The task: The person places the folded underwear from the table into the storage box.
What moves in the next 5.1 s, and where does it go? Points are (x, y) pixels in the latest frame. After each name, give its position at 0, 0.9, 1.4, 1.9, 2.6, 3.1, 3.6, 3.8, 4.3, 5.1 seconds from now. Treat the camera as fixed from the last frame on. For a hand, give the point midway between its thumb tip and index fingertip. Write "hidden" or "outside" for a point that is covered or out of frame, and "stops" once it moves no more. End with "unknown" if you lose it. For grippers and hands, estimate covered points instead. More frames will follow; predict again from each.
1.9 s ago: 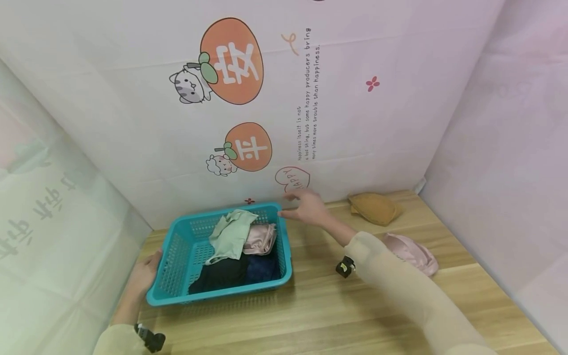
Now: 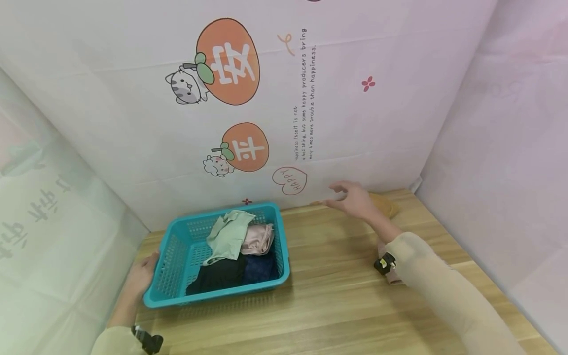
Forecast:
mustard yellow folded bra: (382, 204) (382, 204) (382, 204) (382, 204) (382, 204) (366, 206) (364, 204) (364, 204) (362, 203) (360, 200)
right hand: (333, 195) (353, 188) (366, 189) (377, 191) (380, 196) (382, 201) (380, 205) (381, 207) stops

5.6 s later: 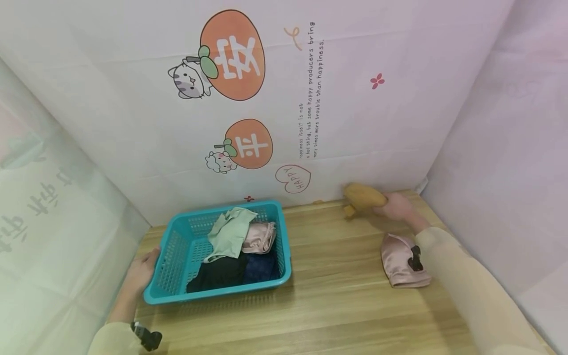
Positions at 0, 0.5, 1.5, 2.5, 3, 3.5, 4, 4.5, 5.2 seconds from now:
mustard yellow folded bra: (365, 197) (357, 194) (336, 191) (311, 192) (293, 199) (281, 205) (263, 214) (243, 225) (223, 233)
right hand: (380, 206) (371, 204) (350, 202) (325, 202) (308, 208) (296, 214) (280, 221) (261, 229) (244, 237)

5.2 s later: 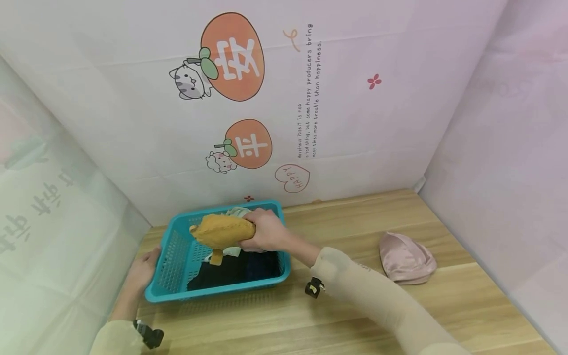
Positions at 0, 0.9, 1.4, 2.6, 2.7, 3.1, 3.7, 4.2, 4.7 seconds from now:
mustard yellow folded bra: (224, 232) (205, 241) (197, 248) (195, 268) stops
right hand: (244, 235) (226, 245) (220, 252) (215, 258) (219, 256) (229, 249) (243, 243) (255, 237) (268, 232)

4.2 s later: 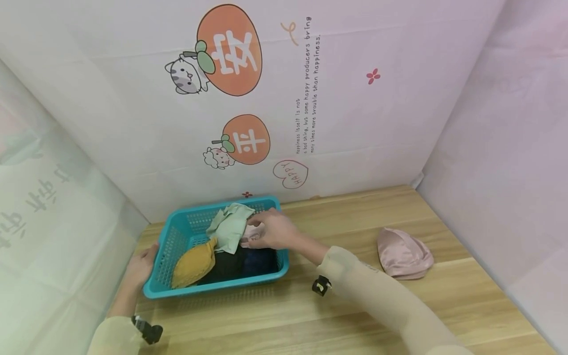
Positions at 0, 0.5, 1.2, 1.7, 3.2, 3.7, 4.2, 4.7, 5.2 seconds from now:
right hand: (254, 234) (267, 229) (290, 224) (310, 226) (340, 225) (353, 224) (365, 225) (382, 226) (395, 228)

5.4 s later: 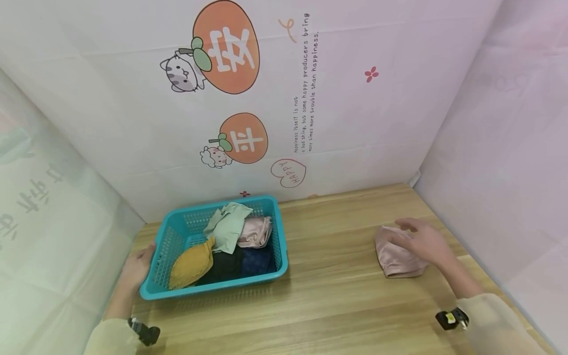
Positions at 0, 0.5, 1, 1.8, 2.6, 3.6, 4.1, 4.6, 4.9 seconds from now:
pink satin folded bra: (399, 253) (399, 253) (400, 252) (397, 252) (375, 247) (341, 229) (323, 221) (306, 215) (298, 212)
right hand: (399, 229) (405, 241) (406, 249) (405, 254) (385, 249) (350, 231) (335, 227) (315, 219) (309, 216)

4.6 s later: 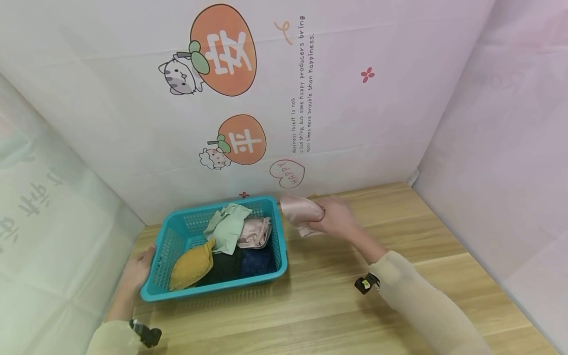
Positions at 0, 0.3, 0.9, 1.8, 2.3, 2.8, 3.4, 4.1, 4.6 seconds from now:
pink satin folded bra: (303, 214) (295, 212) (276, 209) (244, 212) (227, 216) (212, 219) (199, 223) (185, 227) (192, 235)
right hand: (313, 219) (308, 216) (294, 216) (264, 218) (248, 222) (233, 222) (219, 226) (202, 227) (201, 227)

